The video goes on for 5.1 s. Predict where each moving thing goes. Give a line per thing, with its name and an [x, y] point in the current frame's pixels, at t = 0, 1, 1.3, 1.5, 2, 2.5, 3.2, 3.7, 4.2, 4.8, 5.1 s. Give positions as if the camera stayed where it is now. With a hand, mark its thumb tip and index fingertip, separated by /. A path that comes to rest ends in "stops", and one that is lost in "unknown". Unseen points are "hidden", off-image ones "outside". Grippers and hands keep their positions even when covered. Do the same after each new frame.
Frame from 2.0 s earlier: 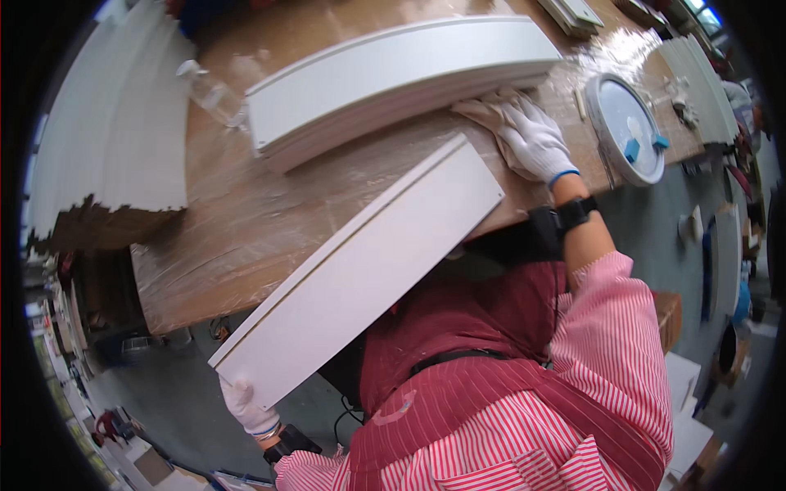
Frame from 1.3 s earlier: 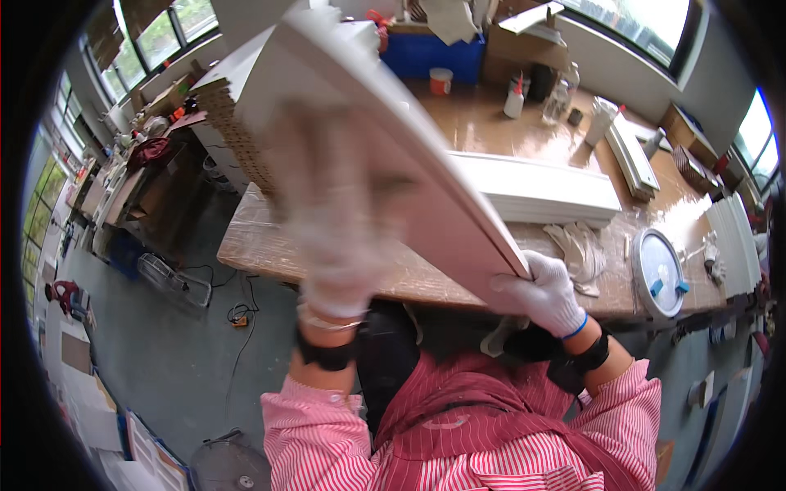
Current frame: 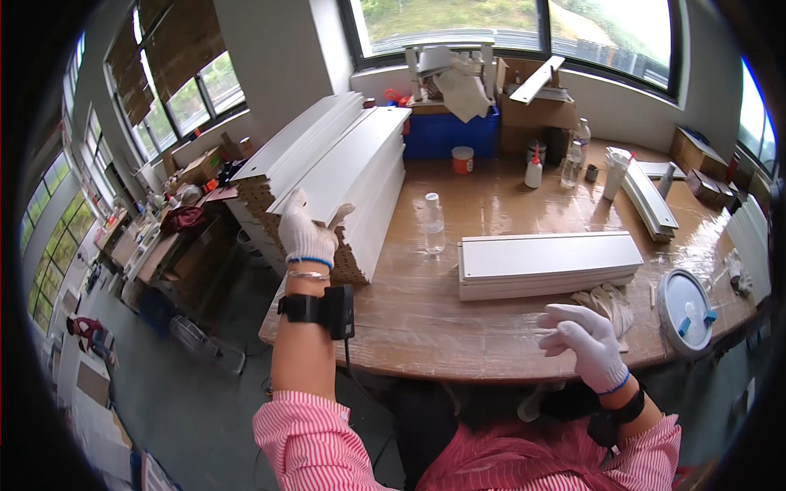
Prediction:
white grooved board: [350, 153] [342, 148] [306, 142] [306, 142] [306, 142] [306, 142] [306, 142] [306, 142] hidden hidden hidden
white grooved board: [553, 254] [553, 254] [553, 254] [553, 254] [553, 254] [563, 267] [565, 309] [565, 348] [568, 350] [560, 357] [556, 357]
thin metal scraper blade: hidden [543, 333] [555, 339] [575, 344] hidden hidden [607, 341] hidden hidden [644, 305] [622, 315]
left hand: [302, 188]/[317, 185] [336, 191]/[320, 182] [314, 190]/[303, 186] [307, 187]/[294, 183] [405, 242]/[400, 213] [471, 307]/[471, 280] [441, 336]/[445, 339] [454, 365]/[452, 359] [451, 356]/[443, 346] [443, 367]/[434, 351] [447, 366]/[436, 350]
right hand: [565, 324]/[550, 310] [566, 343]/[554, 336] [566, 347]/[555, 343] [582, 351]/[571, 347] [660, 341]/[665, 342] [649, 353]/[652, 354] [614, 351]/[616, 348] [603, 356]/[604, 350] [667, 335]/[667, 336] [646, 310]/[646, 308] [630, 314]/[632, 309]

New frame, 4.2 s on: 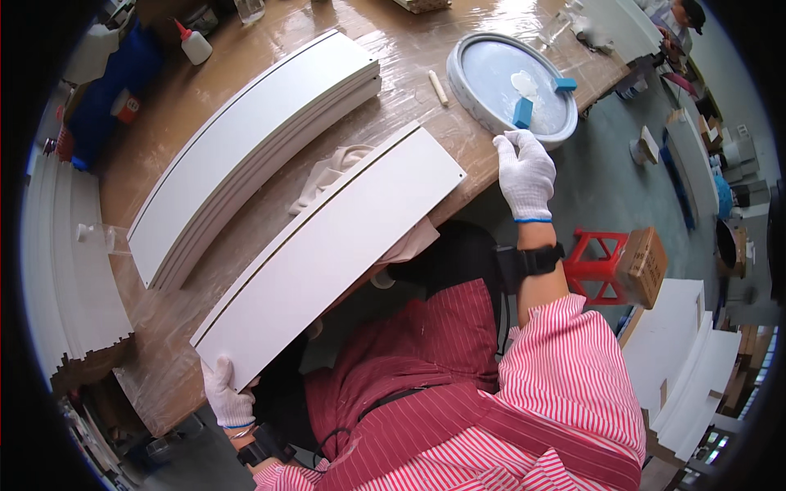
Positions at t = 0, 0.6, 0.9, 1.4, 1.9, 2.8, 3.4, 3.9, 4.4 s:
white grooved board: [332, 245] [334, 258] [327, 267] [327, 264] [331, 265] [329, 265] [327, 269] [327, 272] [335, 262]
thin metal scraper blade: hidden [424, 111] [389, 147] [384, 160] [377, 176] hidden hidden [376, 155] hidden
left hand: [220, 355]/[214, 339] [229, 363]/[217, 344] [229, 363]/[216, 344] [230, 363]/[218, 344] [232, 361]/[219, 341] [231, 362]/[220, 340] [238, 357]/[227, 339] stops
right hand: [493, 140]/[496, 140] [430, 119]/[431, 115] [403, 139]/[401, 129] [385, 150]/[381, 142] [369, 170]/[362, 153] [350, 191]/[340, 183] [341, 194]/[333, 184] [381, 163]/[384, 152] [233, 341]/[214, 327]

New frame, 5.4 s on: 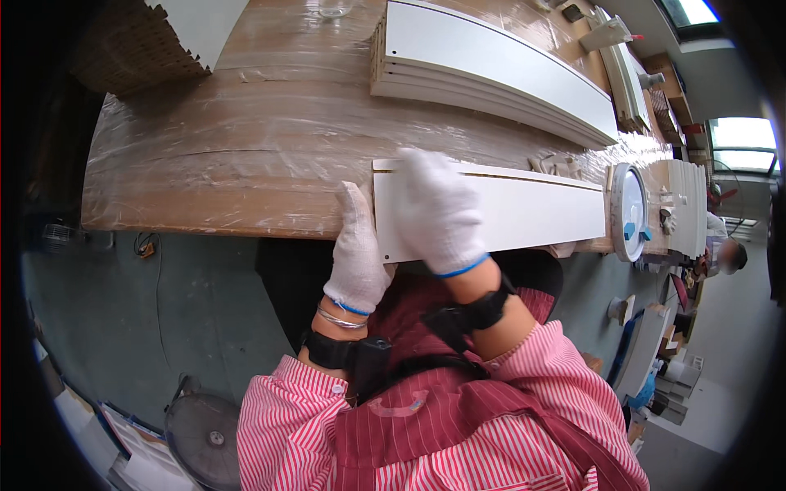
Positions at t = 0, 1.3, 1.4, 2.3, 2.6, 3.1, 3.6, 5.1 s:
white grooved board: [504, 209] [505, 208] [502, 211] [503, 206] [505, 206] [503, 211] [487, 204] [481, 201]
thin metal scraper blade: hidden hidden [497, 150] [358, 257] [360, 258] [468, 219] hidden [603, 218]
left hand: [335, 182]/[398, 167] [314, 185]/[389, 162] [317, 184]/[389, 162] [300, 180]/[376, 151] [305, 177]/[377, 149] [383, 205]/[366, 165] [352, 198]/[335, 164] [325, 185]/[347, 178]
right hand: [405, 174]/[405, 157] [410, 201]/[411, 185] [493, 164]/[500, 148] [385, 272]/[371, 261] [383, 277]/[376, 265] [476, 237]/[478, 223] [605, 229]/[604, 231] [599, 224]/[601, 217]

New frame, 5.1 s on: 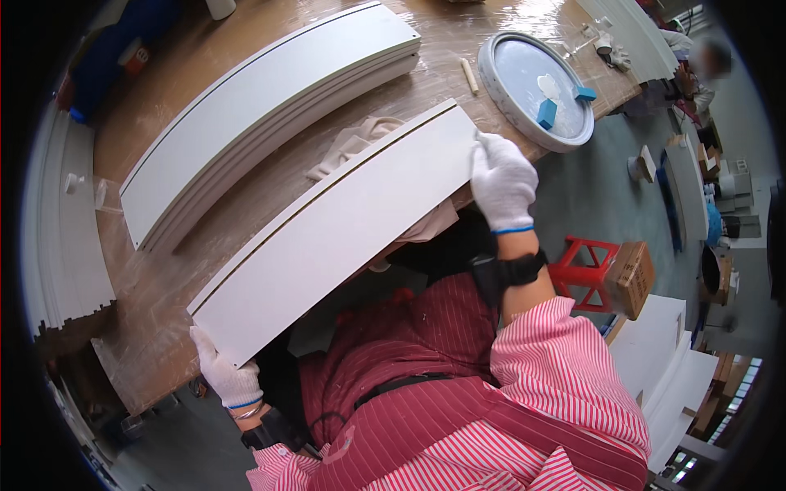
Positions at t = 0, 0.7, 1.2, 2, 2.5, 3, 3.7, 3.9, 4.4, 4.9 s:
white grooved board: [338, 225] [330, 239] [332, 238] [337, 236] [338, 194] [341, 205] [345, 201] [341, 203] [349, 207] [344, 228]
thin metal scraper blade: [476, 135] [421, 114] [399, 169] [354, 293] [467, 196] [458, 180] [446, 161] [443, 156] [426, 169] [407, 185]
left hand: [195, 332]/[209, 311] [188, 338]/[207, 303] [180, 343]/[208, 297] [257, 347]/[234, 326] [203, 317]/[212, 302] [214, 303]/[214, 290] [210, 304]/[208, 290] [212, 307]/[208, 292] [216, 304]/[209, 287] [200, 309]/[220, 282]
right hand: [475, 147]/[474, 136] [425, 125]/[427, 119] [267, 378]/[266, 369] [365, 295]/[354, 295] [471, 201]/[464, 198] [399, 206]/[398, 205] [509, 125]/[508, 131] [466, 158]/[465, 154] [362, 245]/[352, 239] [406, 199]/[407, 196]

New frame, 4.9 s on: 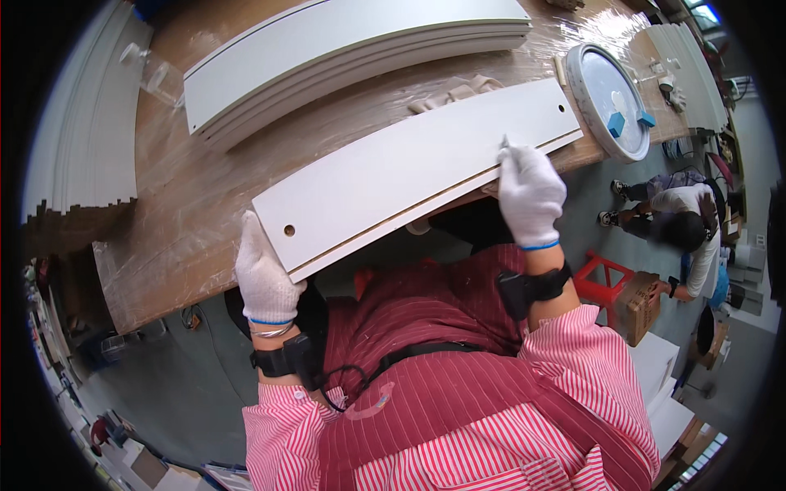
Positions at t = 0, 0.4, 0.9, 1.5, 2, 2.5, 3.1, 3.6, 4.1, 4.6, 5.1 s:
white grooved board: [432, 166] [425, 164] [424, 151] [421, 158] [413, 170] [404, 178] [417, 167] [407, 168] [403, 165] [409, 162] [410, 163]
left hand: [247, 214]/[277, 191] [230, 212]/[284, 179] [217, 218]/[270, 188] [256, 229]/[253, 202] [256, 239]/[248, 207] [270, 232]/[261, 194] [223, 216]/[279, 188] [219, 219]/[289, 174] [215, 225]/[279, 174] stops
right hand: [502, 154]/[502, 152] [341, 258]/[335, 257] [278, 263]/[273, 242] [587, 116]/[589, 121] [505, 95]/[506, 92] [492, 87]/[499, 82] [274, 220]/[274, 208] [305, 179]/[305, 169] [272, 206]/[271, 196] [371, 173]/[363, 157] [424, 185]/[423, 177]

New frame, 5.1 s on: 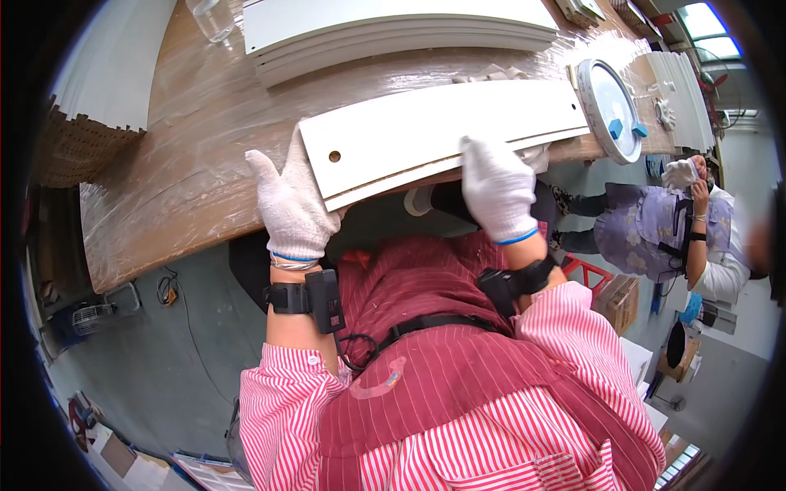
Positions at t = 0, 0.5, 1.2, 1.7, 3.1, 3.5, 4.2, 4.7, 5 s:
white grooved board: [454, 126] [450, 131] [453, 131] [450, 130] [417, 138] [395, 139] [402, 138] [385, 140] [374, 143]
thin metal scraper blade: hidden [448, 136] [409, 173] [407, 178] [557, 120] [588, 117] stops
left hand: [243, 155]/[316, 121] [239, 160]/[316, 124] [238, 159]/[311, 122] [237, 158]/[307, 121] [267, 181]/[246, 158] [252, 192]/[233, 166] [246, 192]/[231, 168] [231, 199]/[218, 176] [218, 203]/[209, 184]
right hand: [464, 149]/[463, 141] [439, 158]/[437, 146] [419, 189]/[415, 180] [418, 193]/[416, 180] [577, 129]/[576, 126] [541, 107]/[545, 85] [404, 200]/[407, 154] [606, 126]/[621, 121] [604, 128]/[620, 113]

